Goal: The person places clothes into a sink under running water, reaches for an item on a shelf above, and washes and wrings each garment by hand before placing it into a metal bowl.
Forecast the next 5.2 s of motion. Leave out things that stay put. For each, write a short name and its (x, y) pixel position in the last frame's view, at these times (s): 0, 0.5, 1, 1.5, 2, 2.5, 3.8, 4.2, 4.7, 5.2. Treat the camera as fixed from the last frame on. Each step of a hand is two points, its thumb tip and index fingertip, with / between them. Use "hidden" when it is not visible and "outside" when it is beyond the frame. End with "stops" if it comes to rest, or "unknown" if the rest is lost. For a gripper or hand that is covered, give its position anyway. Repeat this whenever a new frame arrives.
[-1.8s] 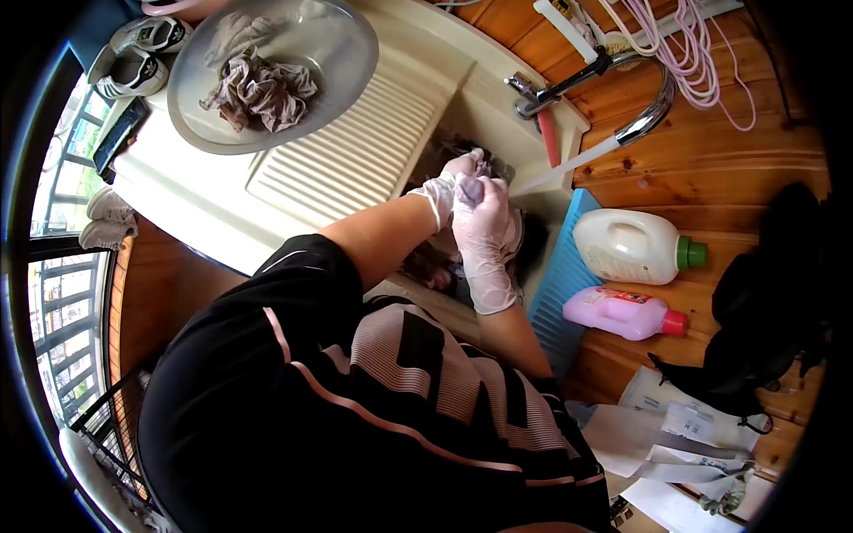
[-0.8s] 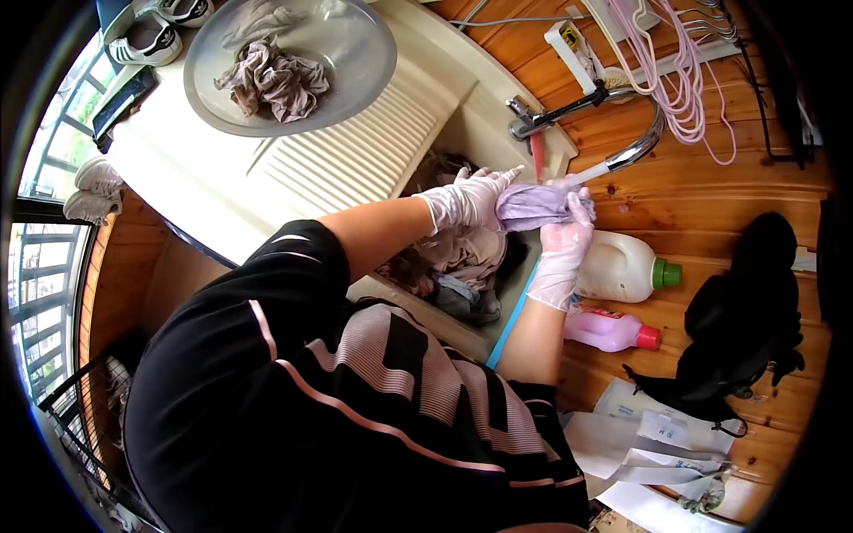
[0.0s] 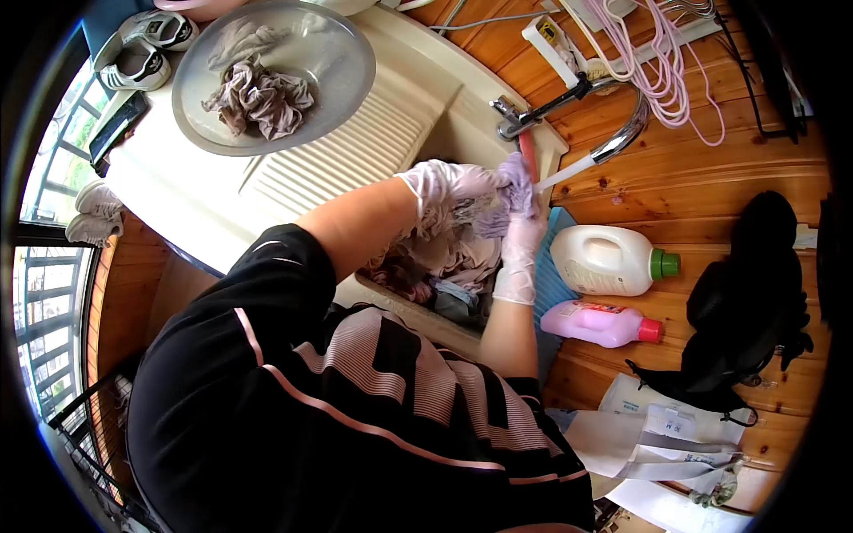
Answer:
small lavender garment: (510, 191) (503, 200) (517, 245) (486, 183) (451, 121) (268, 45) stops
beige bra: (460, 256) (460, 256) (460, 256) (460, 256) (460, 256) (477, 246) (495, 208) (514, 201) (510, 189) (525, 163)
left hand: (501, 201)/(499, 179) (509, 237)/(511, 196) (527, 231)/(536, 241) (478, 251)/(473, 250) (446, 137)/(439, 133) (376, 58)/(385, 64) (510, 182)/(504, 187) (469, 145)/(485, 174) (515, 155)/(523, 170) (520, 147)/(541, 164)
right hand: (515, 191)/(528, 178) (531, 202)/(534, 171) (555, 225)/(536, 198) (476, 207)/(481, 208) (511, 203)/(507, 201) (484, 230)/(485, 237) (517, 199)/(523, 178) (555, 191)/(550, 155) (518, 188)/(538, 172) (523, 167)/(547, 161)

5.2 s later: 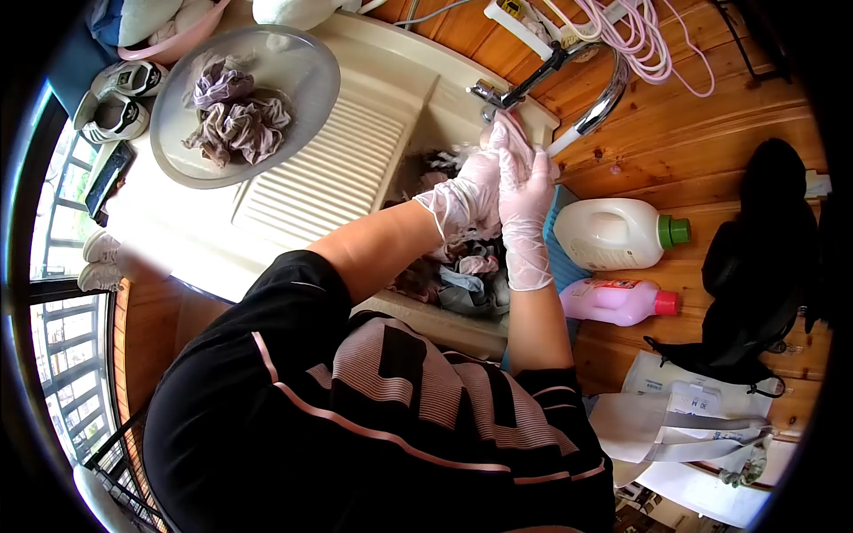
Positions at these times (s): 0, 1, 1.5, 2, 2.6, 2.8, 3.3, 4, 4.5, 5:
beige bra: (509, 147) (303, 74) (247, 98) stops
pink bra: hidden hidden hidden hidden (469, 200) (479, 187) (500, 186) (494, 179) (470, 193) (504, 176)
small light blue cloth: (461, 280) (461, 280) (473, 245) (491, 231) hidden hidden hidden hidden hidden hidden
left hand: (501, 130)/(527, 145) (280, 11)/(292, 11) (259, 46)/(243, 31) (443, 258)/(435, 251) (477, 187)/(485, 184) (488, 160)/(495, 163) (474, 118)/(488, 149) (479, 135)/(508, 152) (474, 155)/(490, 167) (452, 170)/(473, 200)
right hand: (505, 151)/(530, 141) (474, 264)/(482, 263) (474, 257)/(479, 255) (510, 238)/(518, 223) (496, 193)/(486, 179) (497, 177)/(501, 152) (525, 174)/(529, 151) (483, 167)/(494, 165) (489, 153)/(492, 160) (548, 166)/(541, 154)

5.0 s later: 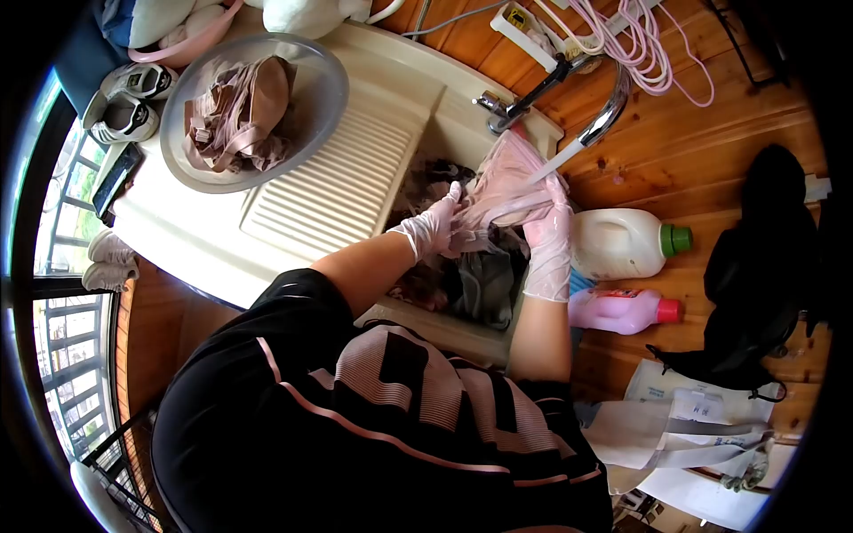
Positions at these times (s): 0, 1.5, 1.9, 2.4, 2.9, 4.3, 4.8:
pink bra: (509, 187) (497, 199) (507, 177) (467, 160) (228, 103) (209, 101) (209, 101)
grey bra: (486, 285) (486, 285) (486, 285) (486, 285) (486, 271) (502, 158) (503, 210)
left hand: (458, 180)/(478, 210) (504, 136)/(518, 158) (512, 137)/(515, 155) (473, 96)/(479, 109) (235, 29)/(221, 22) (498, 129)/(511, 131) (515, 152)/(525, 161)
right hand: (551, 176)/(545, 164) (498, 204)/(499, 186) (488, 195)/(502, 178) (497, 190)/(485, 170) (470, 293)/(484, 292) (518, 213)/(518, 214) (526, 185)/(529, 170)

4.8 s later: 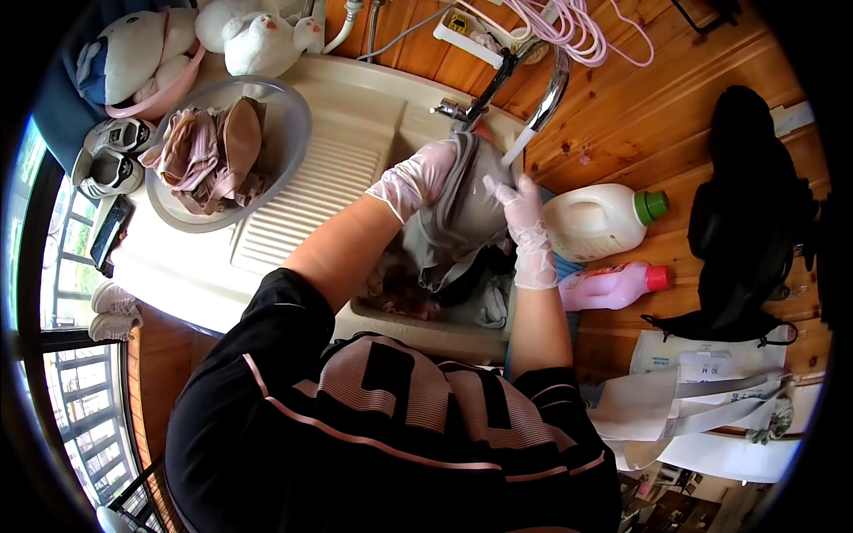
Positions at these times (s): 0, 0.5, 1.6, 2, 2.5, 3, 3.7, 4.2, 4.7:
grey bra: (460, 207) (475, 197) (489, 198) (504, 181) (463, 195) (477, 170) (494, 186) (521, 182) (471, 186)
left hand: (474, 151)/(485, 158) (480, 155)/(488, 157) (486, 165)/(488, 152) (440, 178)/(475, 198) (474, 175)/(483, 170) (476, 176)/(484, 173) (442, 194)/(426, 184) (466, 168)/(475, 167) (463, 153)/(476, 167)
right hand: (488, 181)/(490, 166) (505, 162)/(518, 143) (512, 157)/(519, 152) (553, 146)/(544, 140) (453, 196)/(466, 173) (464, 165)/(471, 153) (538, 142)/(532, 136) (569, 171)/(562, 154) (466, 206)/(489, 182)

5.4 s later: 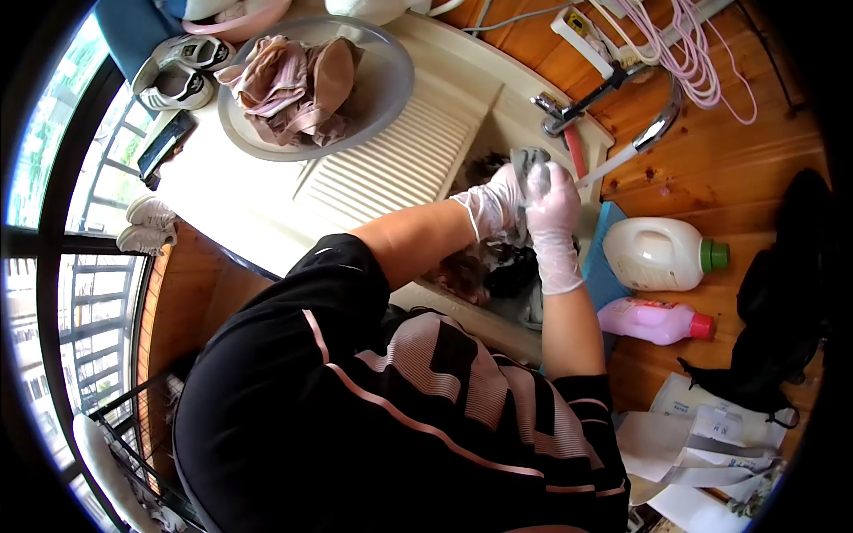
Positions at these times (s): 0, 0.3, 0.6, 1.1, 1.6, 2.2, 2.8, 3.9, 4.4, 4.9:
grey bra: (528, 171) (527, 157) (389, 23) (353, 75) stops
black garment: (510, 273) (510, 273) (510, 273) (531, 238) (580, 199) (571, 198) (568, 206) (577, 188) (556, 195) (564, 192)
left hand: (552, 178)/(554, 182) (545, 159)/(540, 136) outside (417, 47)/(428, 24) (556, 247)/(549, 203) (559, 173)/(554, 156) (588, 170)/(593, 171) (559, 214)/(573, 193) (554, 170)/(554, 177) (553, 192)/(540, 145)
right hand: (533, 169)/(544, 167) (548, 154)/(555, 147) (531, 238)/(541, 230) (536, 232)/(540, 227) (591, 172)/(589, 168) (602, 202)/(604, 184) (567, 191)/(590, 167) (554, 175)/(573, 164) (573, 162)/(565, 166) (599, 157)/(590, 157)

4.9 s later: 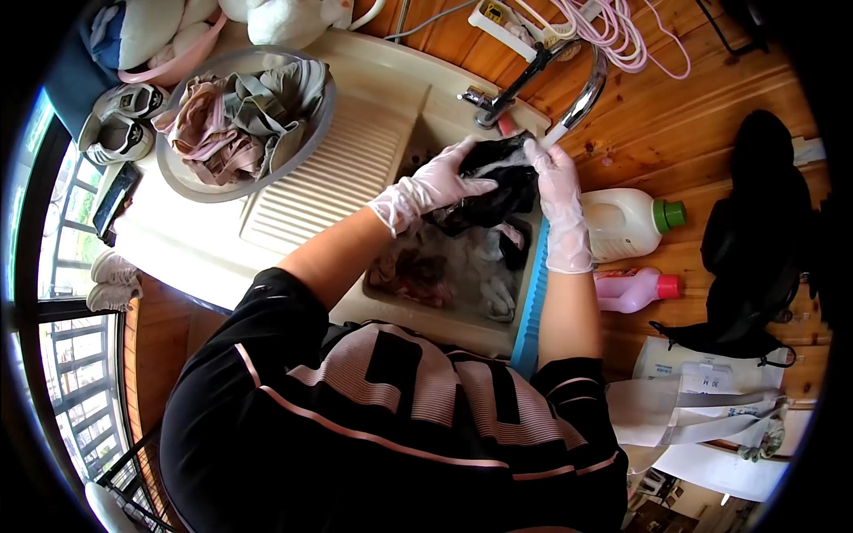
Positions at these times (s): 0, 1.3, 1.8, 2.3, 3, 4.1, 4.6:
black garment: (490, 184) (519, 153) (506, 181) (487, 203) (508, 215) (432, 169) (271, 98)
left hand: (489, 184)/(470, 140) (492, 213)/(502, 171) (462, 173)/(505, 203) (499, 187)/(506, 194) (536, 241)/(531, 240) (422, 201)/(419, 182) (275, 61)/(253, 26)
right hand: (528, 141)/(521, 143) (549, 141)/(543, 130) (530, 167)/(545, 149) (528, 201)/(521, 190) (521, 204)/(525, 180) (475, 191)/(461, 179) (454, 261)/(471, 254)

